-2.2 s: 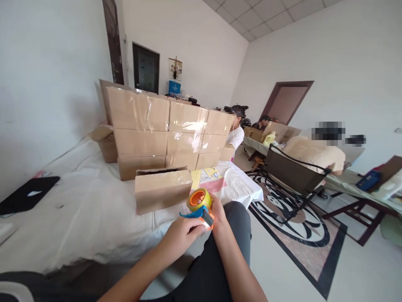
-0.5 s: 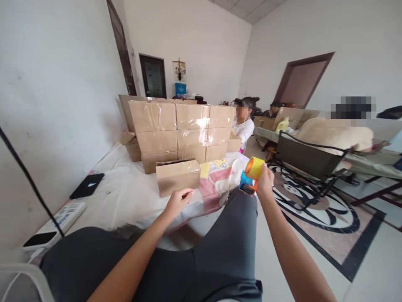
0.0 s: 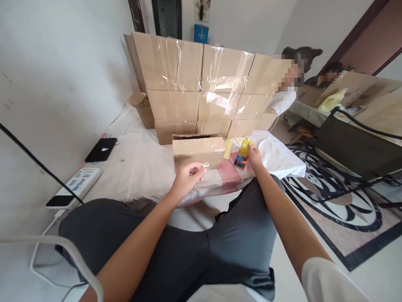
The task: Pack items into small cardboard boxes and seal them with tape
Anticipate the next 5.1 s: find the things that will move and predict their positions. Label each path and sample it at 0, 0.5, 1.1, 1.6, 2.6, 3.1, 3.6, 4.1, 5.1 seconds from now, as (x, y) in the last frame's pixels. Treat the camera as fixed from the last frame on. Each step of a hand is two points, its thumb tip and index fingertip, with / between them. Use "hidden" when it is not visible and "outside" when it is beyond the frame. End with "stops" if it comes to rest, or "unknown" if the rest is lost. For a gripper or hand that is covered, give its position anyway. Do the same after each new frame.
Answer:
strip of clear tape: (202, 167) (173, 156) (161, 152) (183, 146) (199, 143) (205, 145) (207, 147) stops
left hand: (206, 169)/(205, 168) (179, 155)/(180, 154) (164, 148)/(166, 148) (184, 154)/(182, 149) (192, 153)/(197, 137) (204, 162)/(208, 148) stops
right hand: (249, 144)/(249, 150) (216, 153)/(221, 144) (225, 170)/(226, 170) (223, 150)/(220, 135) (202, 142)/(206, 145) (209, 140)/(217, 131) (245, 144)/(244, 144) (256, 148)/(253, 145) (256, 149)/(257, 143)

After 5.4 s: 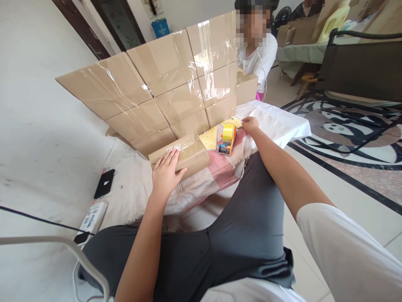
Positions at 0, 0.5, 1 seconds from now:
small white sticker: hidden (249, 103) (206, 135)
right hand: (243, 126)/(241, 122) (251, 110)/(245, 103) (207, 140)/(203, 137)

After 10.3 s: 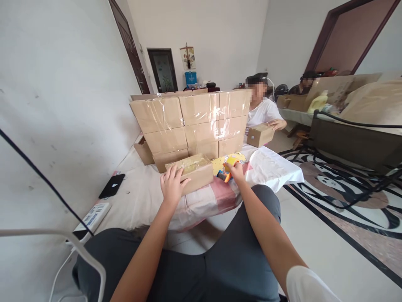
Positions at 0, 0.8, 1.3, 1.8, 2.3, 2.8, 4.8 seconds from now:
strip of clear tape: hidden (216, 189) (187, 181) (188, 184) (191, 185) (195, 180) (185, 167)
left hand: (190, 177)/(186, 172) (214, 192)/(216, 201) (189, 182)/(189, 189) (187, 180)/(191, 186) (191, 184)/(192, 192) (197, 186)/(200, 190) (183, 179)/(191, 181)

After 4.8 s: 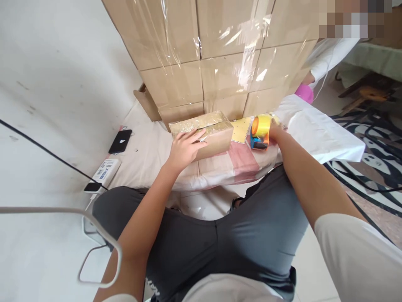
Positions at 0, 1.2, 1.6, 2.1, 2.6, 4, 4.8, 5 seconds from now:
small cardboard box: (204, 135) (203, 136) (204, 136) (204, 135) (204, 136) (208, 143) (211, 144) (212, 145)
strip of clear tape: (200, 128) (201, 128) (202, 128) (202, 128) (202, 128) (214, 135) stops
left hand: (197, 144)/(207, 147) (199, 144)/(206, 147) (198, 144)/(206, 147) (199, 145)/(207, 148) (198, 146)/(206, 148) (193, 133)/(189, 123) (193, 136)/(189, 128) (193, 136)/(189, 129)

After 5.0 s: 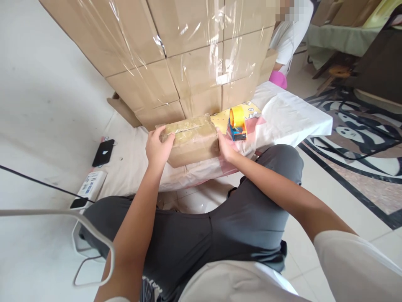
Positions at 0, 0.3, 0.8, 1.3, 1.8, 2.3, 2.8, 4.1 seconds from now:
small cardboard box: (192, 140) (187, 143) (184, 149) (191, 143) (314, 77) (277, 73) (267, 65) hidden
small cardboard box: (124, 111) (124, 111) (124, 111) (124, 111) (124, 111) (124, 111) (124, 111) (66, 109)
strip of clear tape: (190, 129) (187, 133) (185, 139) (189, 130) (331, 64) (283, 60) (271, 52) hidden
left hand: (172, 135)/(167, 128) (167, 135)/(165, 129) (163, 135)/(161, 129) (154, 129)/(142, 119) (153, 136)/(146, 130) (175, 138)/(173, 140) (144, 118)/(144, 119) outside
right hand: (217, 126)/(205, 123) (231, 117)/(217, 115) (202, 158)/(209, 120) (208, 150)/(213, 126) (305, 94)/(339, 79) (280, 72)/(302, 62) (263, 114)/(273, 128) (176, 145)/(176, 143)

